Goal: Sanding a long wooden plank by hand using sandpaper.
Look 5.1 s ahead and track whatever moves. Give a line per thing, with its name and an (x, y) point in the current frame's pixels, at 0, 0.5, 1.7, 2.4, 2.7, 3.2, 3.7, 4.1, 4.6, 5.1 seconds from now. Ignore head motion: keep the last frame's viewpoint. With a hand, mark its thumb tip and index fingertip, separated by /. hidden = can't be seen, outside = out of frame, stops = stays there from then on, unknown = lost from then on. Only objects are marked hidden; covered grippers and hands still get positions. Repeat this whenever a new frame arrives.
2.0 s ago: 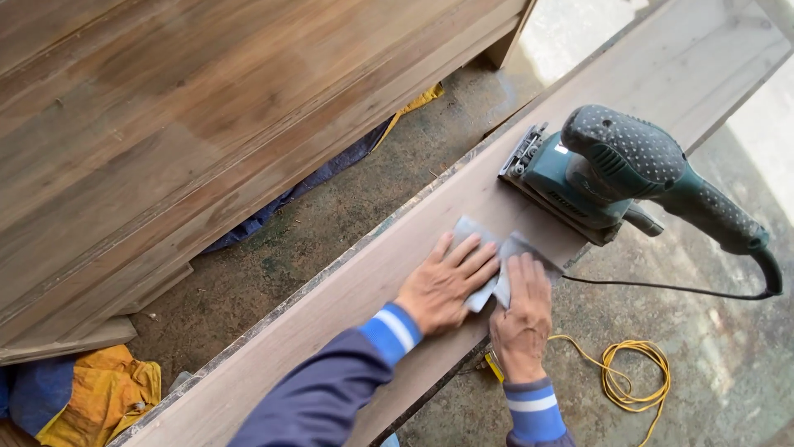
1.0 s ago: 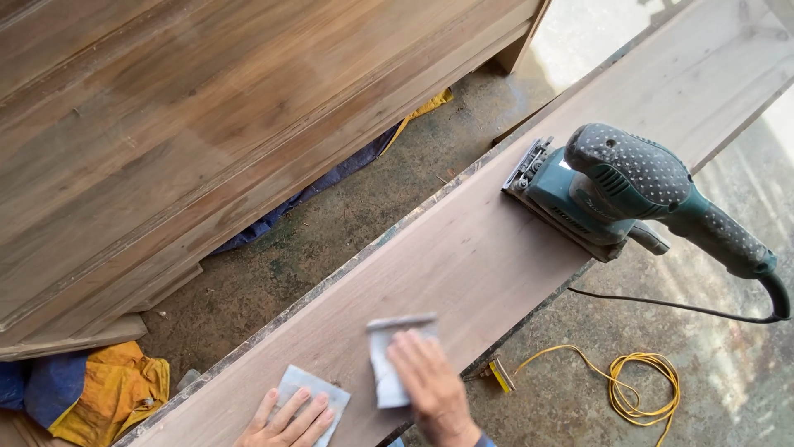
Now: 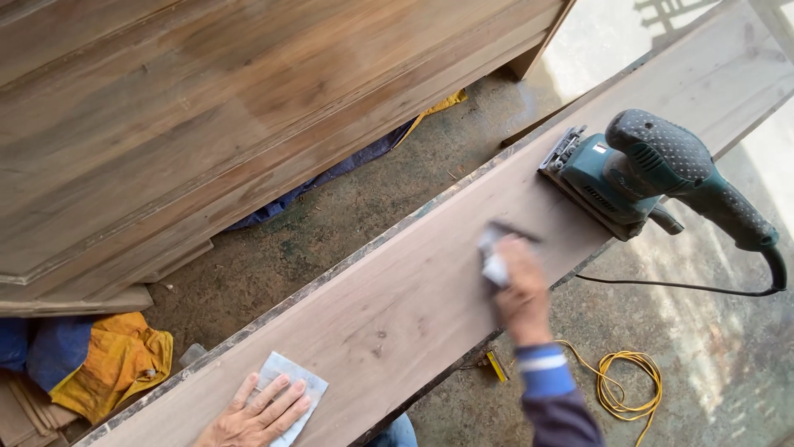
flat pale blue-gray sandpaper piece: (287, 397) (287, 400) (289, 401) (285, 400) (285, 396) (289, 400) (285, 404) outside (423, 297) (447, 310)
curled gray sandpaper piece with blue edge: (506, 253) (428, 280) (529, 230) (578, 249) (415, 355) (405, 391) (350, 331) (498, 261) (556, 267) (588, 249)
left hand: (287, 432)/(303, 397) (293, 443)/(309, 399) (288, 436)/(310, 399) (289, 443)/(305, 396) (286, 431)/(304, 394) (289, 434)/(308, 396) (286, 439)/(308, 402) outside (416, 337)/(443, 293) (435, 338)/(475, 299)
right hand: (494, 262)/(489, 248) (420, 290)/(418, 269) (524, 247)/(513, 225) (534, 260)/(536, 261) (415, 361)/(411, 343) (400, 388)/(406, 365) (360, 351)/(334, 321) (476, 278)/(471, 263) (538, 287)/(536, 264) (574, 264)/(580, 244)

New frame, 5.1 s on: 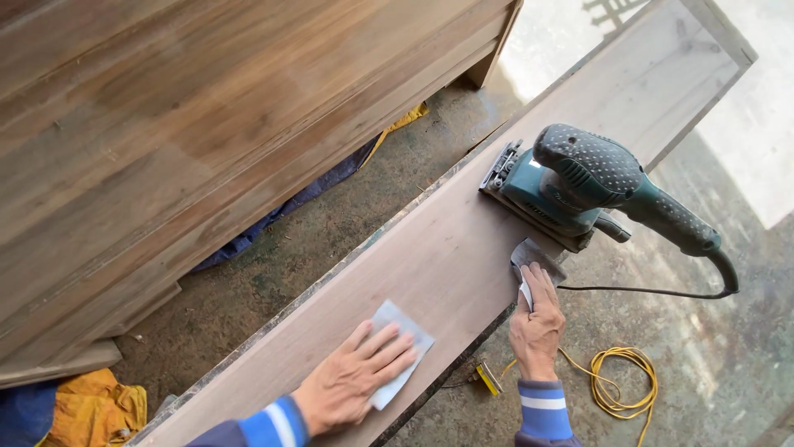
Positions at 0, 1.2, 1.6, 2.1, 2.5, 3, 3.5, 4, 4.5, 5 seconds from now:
flat pale blue-gray sandpaper piece: (393, 351) outside outside outside outside outside outside outside outside outside
curled gray sandpaper piece with blue edge: (535, 271) (451, 221) (317, 321) (249, 368) (320, 299) (377, 262) (343, 352) outside outside outside
left hand: (382, 383)/(420, 337) outside outside outside outside outside outside outside outside outside
right hand: (523, 288)/(526, 266) (439, 254)/(419, 230) (357, 332)/(315, 306) (296, 374)/(235, 357) (336, 323)/(303, 300) (382, 293)/(356, 269) (360, 382)/(333, 354) outside outside outside

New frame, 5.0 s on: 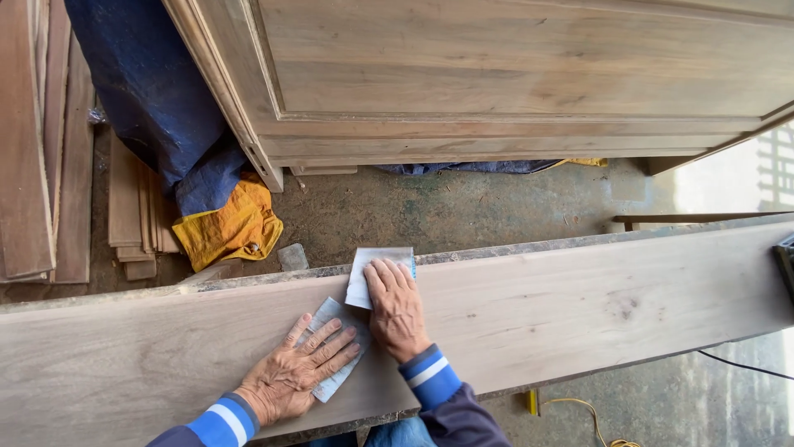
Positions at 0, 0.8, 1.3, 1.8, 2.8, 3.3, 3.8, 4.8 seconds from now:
flat pale blue-gray sandpaper piece: (330, 346) (335, 343) (337, 343) (336, 344) (343, 344) (345, 346) (450, 341) (477, 335)
curled gray sandpaper piece with blue edge: (380, 277) (564, 248) (525, 269) (429, 303) (458, 381) (472, 364) (647, 300) (725, 282)
left hand: (333, 380)/(357, 343) (329, 375)/(357, 340) (339, 373)/(363, 339) (335, 380)/(362, 341) (344, 382)/(368, 346) (348, 380)/(369, 345) (444, 372)/(470, 343) (480, 362)/(510, 332)
right hand: (395, 294)/(377, 266) (561, 271)/(552, 243) (534, 294)/(520, 261) (447, 321)/(430, 289) (469, 390)/(467, 364) (475, 376)/(477, 348) (625, 317)/(630, 297) (709, 295)/(713, 277)

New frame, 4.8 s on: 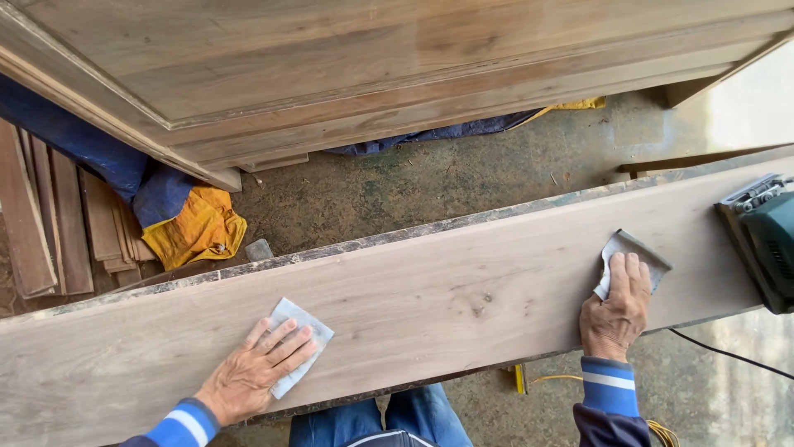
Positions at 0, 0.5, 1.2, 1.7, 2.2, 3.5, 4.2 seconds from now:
flat pale blue-gray sandpaper piece: (292, 345) (556, 308) (635, 307) (667, 283) (356, 274) (16, 386) (4, 389)
curled gray sandpaper piece with blue edge: (630, 264) (677, 272) (731, 289) (730, 286) (719, 287) (279, 290) (354, 319)
left hand: (302, 372)/(328, 340) (535, 343)/(567, 315) (606, 344)/(652, 316) (632, 320)/(681, 297) (381, 306)/(393, 269) (51, 411)/(41, 376) (36, 416)/(27, 380)
right hand: (611, 281)/(615, 259) (662, 289)/(665, 264) (710, 296)/(718, 278) (708, 293)/(717, 277) (689, 290)/(711, 275) (274, 304)/(261, 277) (325, 314)/(336, 298)

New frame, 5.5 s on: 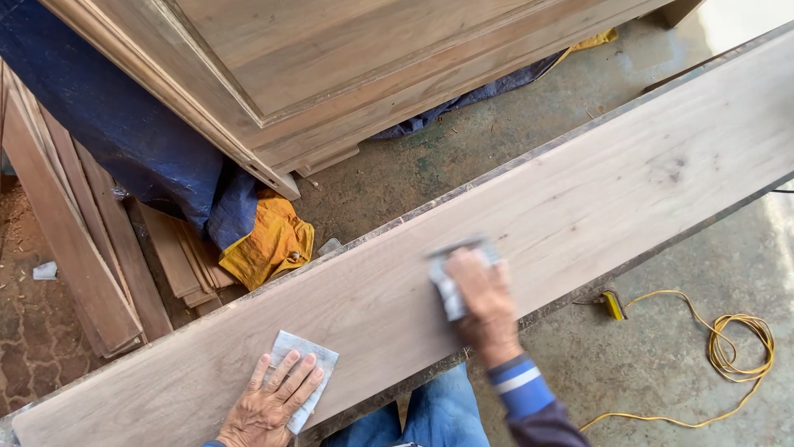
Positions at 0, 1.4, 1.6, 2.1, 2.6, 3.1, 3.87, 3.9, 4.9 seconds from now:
flat pale blue-gray sandpaper piece: (298, 377) (310, 371) (448, 285) (356, 329) (262, 388) (263, 387) (507, 275) (533, 264) (454, 297)
curled gray sandpaper piece with blue edge: (463, 277) (398, 336) (608, 228) (485, 276) (569, 229) (568, 296) (658, 247) (658, 248) (564, 280)
left hand: (305, 409)/(318, 372) (328, 397)/(336, 358) (449, 319)/(469, 278) (370, 355)/(379, 322) (284, 416)/(283, 376) (286, 416)/(285, 376) (501, 309)/(529, 273) (529, 299)/(558, 262) (464, 323)/(487, 291)
right hand: (456, 286)/(449, 264) (416, 337)/(399, 309) (579, 235)/(590, 221) (470, 291)/(465, 262) (528, 242)/(531, 222) (528, 304)/(533, 287) (645, 258)/(645, 236) (644, 260)/(645, 237) (560, 284)/(563, 255)

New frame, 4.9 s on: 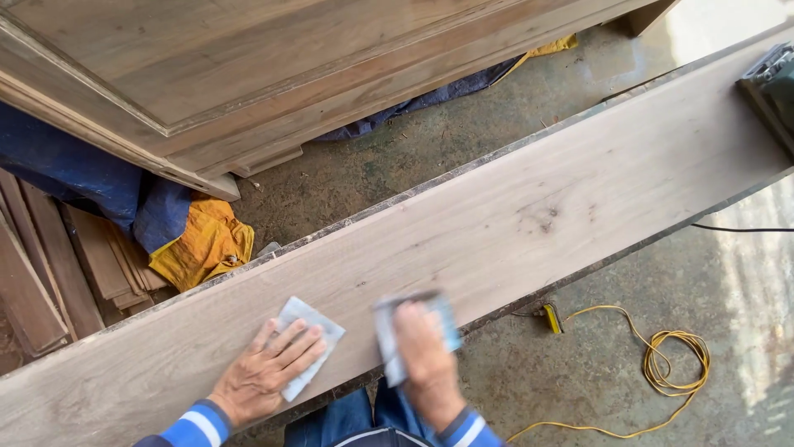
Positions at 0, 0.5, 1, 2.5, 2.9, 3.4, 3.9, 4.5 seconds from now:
flat pale blue-gray sandpaper piece: (304, 346) (301, 351) (298, 351) (171, 406) (256, 348) (179, 393) (161, 402) outside
curled gray sandpaper piece with blue edge: (416, 335) (416, 345) (381, 357) (361, 253) (420, 293) (274, 397) (299, 366) (165, 410)
left hand: (316, 373)/(337, 342) (306, 383)/(323, 349) (306, 382)/(323, 348) (176, 440)/(191, 404) (260, 375)/(273, 341) (185, 417)/(205, 383) (177, 434)/(186, 396) outside
right hand: (416, 337)/(415, 310) (419, 344)/(417, 319) (389, 351)/(376, 334) (336, 269)/(336, 241) (402, 298)/(401, 277) (298, 388)/(285, 364) (297, 369)/(299, 344) (176, 423)/(151, 397)

